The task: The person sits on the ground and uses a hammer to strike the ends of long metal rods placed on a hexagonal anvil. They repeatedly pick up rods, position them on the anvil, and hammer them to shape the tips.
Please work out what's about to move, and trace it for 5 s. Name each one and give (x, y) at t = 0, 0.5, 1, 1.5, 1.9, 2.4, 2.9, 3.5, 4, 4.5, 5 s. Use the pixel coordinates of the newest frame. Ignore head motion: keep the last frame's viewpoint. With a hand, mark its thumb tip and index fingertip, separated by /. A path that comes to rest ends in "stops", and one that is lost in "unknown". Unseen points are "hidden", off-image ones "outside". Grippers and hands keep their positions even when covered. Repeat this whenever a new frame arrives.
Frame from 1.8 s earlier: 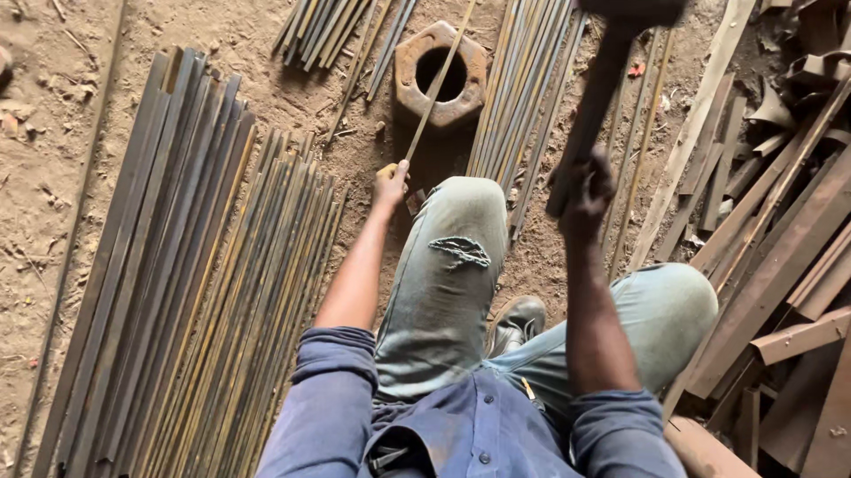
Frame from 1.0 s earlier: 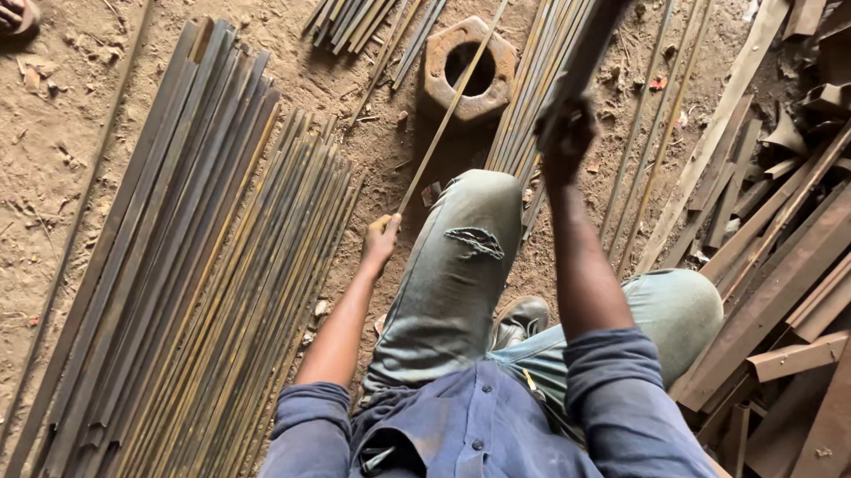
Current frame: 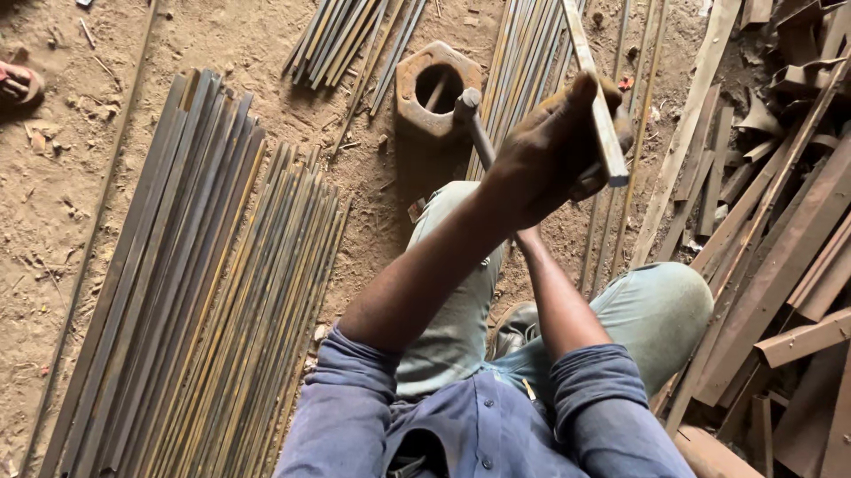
hammer: (481, 138) (470, 107) (482, 147) (527, 89) (499, 83) (493, 147) (484, 152) (479, 139) (491, 143) (488, 155) (485, 158)
long thin metal rod: (593, 82) (523, 85) (426, 125) (432, 105) (420, 134) (428, 101) (421, 125) (608, 69) (636, 61) (622, 71) (608, 71)
left hand: (575, 80)/(619, 107) (514, 88)/(549, 110) (383, 249)/(382, 250) (390, 197)/(387, 195) (366, 247)/(366, 244) (409, 182)/(397, 150) (393, 210)/(395, 226) (598, 121)/(647, 106) (630, 94)/(664, 135) (617, 97)/(663, 146) (603, 94)/(633, 173)
right hand: (500, 193)/(515, 174) (498, 200)/(493, 203) (496, 200)/(492, 206) (528, 160)/(521, 179) (500, 143)/(499, 151) (501, 197)/(512, 203) (496, 195)/(506, 200) (559, 147)/(581, 156) (546, 153)/(564, 169) (533, 173)/(545, 188) (510, 203)/(515, 218)

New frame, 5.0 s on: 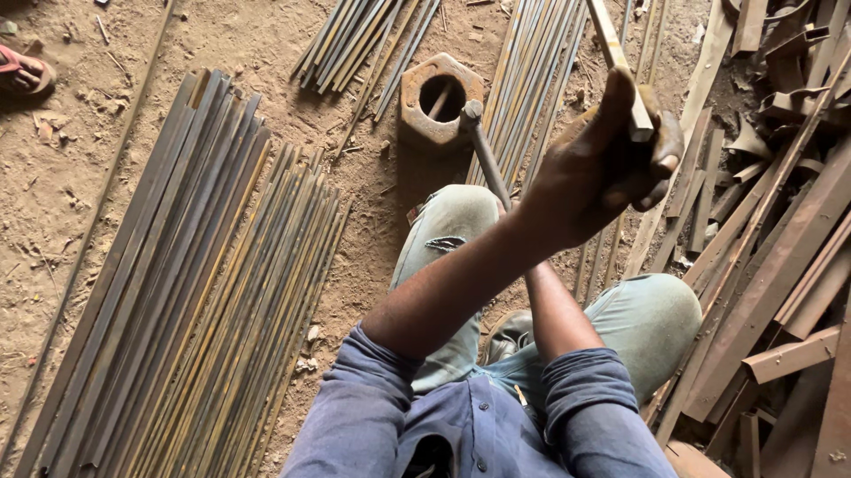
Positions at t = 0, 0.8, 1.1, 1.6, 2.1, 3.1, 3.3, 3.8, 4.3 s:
hammer: (487, 157) (510, 143) (564, 78) (503, 120) (478, 136) (469, 112) (487, 146) (540, 88) (513, 83)
long thin metal rod: (617, 64) (440, 129) (442, 129) (437, 129) (533, 116) (540, 115) (438, 134) (437, 123) (429, 142)
left hand: (611, 86)/(638, 168) (414, 201)/(414, 219) (400, 239)/(399, 245) (398, 237)/(397, 249) (515, 141)/(545, 158) (523, 91)/(534, 117) (445, 116)/(443, 141) (390, 232)/(390, 239) (372, 271)/(375, 280)
right hand: (510, 202)/(515, 217) (517, 193)/(513, 211) (548, 149)/(528, 157) (506, 172)/(506, 190) (506, 166)/(525, 160) (499, 184)/(503, 175) (501, 197)/(500, 198) (530, 157)/(516, 170) (522, 137)/(510, 153)

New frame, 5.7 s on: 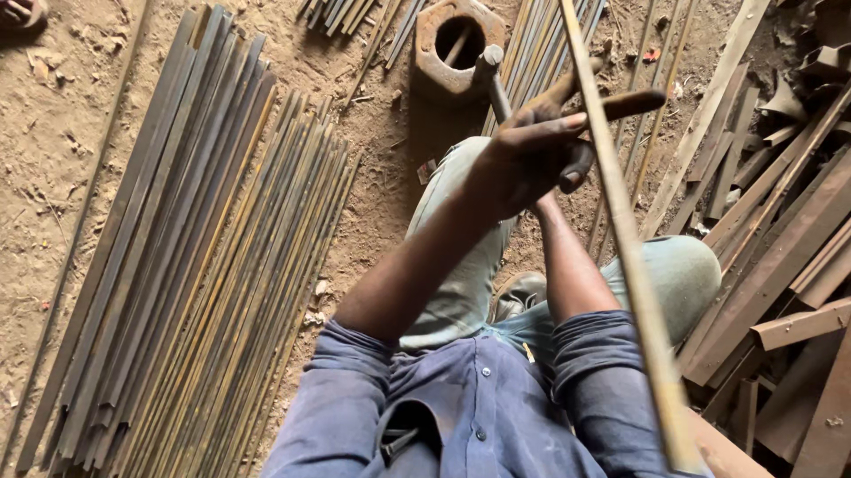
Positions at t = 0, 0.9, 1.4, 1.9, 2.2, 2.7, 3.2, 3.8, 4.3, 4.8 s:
hammer: (499, 93) (497, 103) (505, 107) (588, 53) (502, 61) (494, 82) (499, 105) (497, 104) (514, 98) (503, 111)
long thin metal rod: (617, 199) (621, 185) (435, 114) (417, 137) (398, 150) (391, 169) (419, 100) (544, 95) (668, 54) (689, 55)
left hand: (575, 121)/(602, 59) (587, 94)/(623, 101) (410, 164)/(411, 180) (339, 269)/(337, 278) (322, 280)/(319, 279) (308, 310)/(306, 313) (373, 217)/(369, 205) (516, 167)/(549, 119) (646, 96)/(694, 120) (678, 88)/(716, 106)
right hand: (512, 163)/(517, 160) (514, 160)/(515, 157) (508, 161)/(505, 170) (571, 113)/(550, 122) (518, 112)/(514, 135) (520, 119)/(514, 128) (509, 142)/(513, 160) (521, 142)/(538, 139) (569, 120)/(604, 122) (517, 150)/(521, 154)

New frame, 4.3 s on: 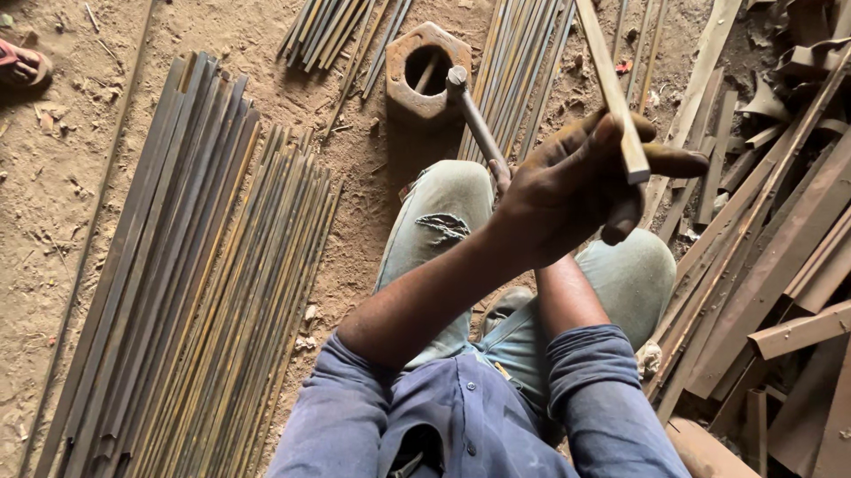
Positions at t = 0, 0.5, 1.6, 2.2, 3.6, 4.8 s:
hammer: (477, 127) (481, 135) (480, 141) (483, 134) (607, 5) (535, 165)
long thin metal rod: (608, 82) (628, 83) (610, 78) (434, 135) (403, 192) (395, 236)
left hand: (592, 124)/(641, 145) (620, 116)/(660, 130) (601, 117)/(649, 141) (432, 158)/(423, 187) (318, 372)/(313, 407) (397, 248)/(398, 253)
right hand: (534, 145)/(567, 146) (498, 173)/(503, 176) (495, 176)/(496, 194) (512, 168)/(504, 199) (565, 55)/(554, 42) (520, 202)/(528, 209)

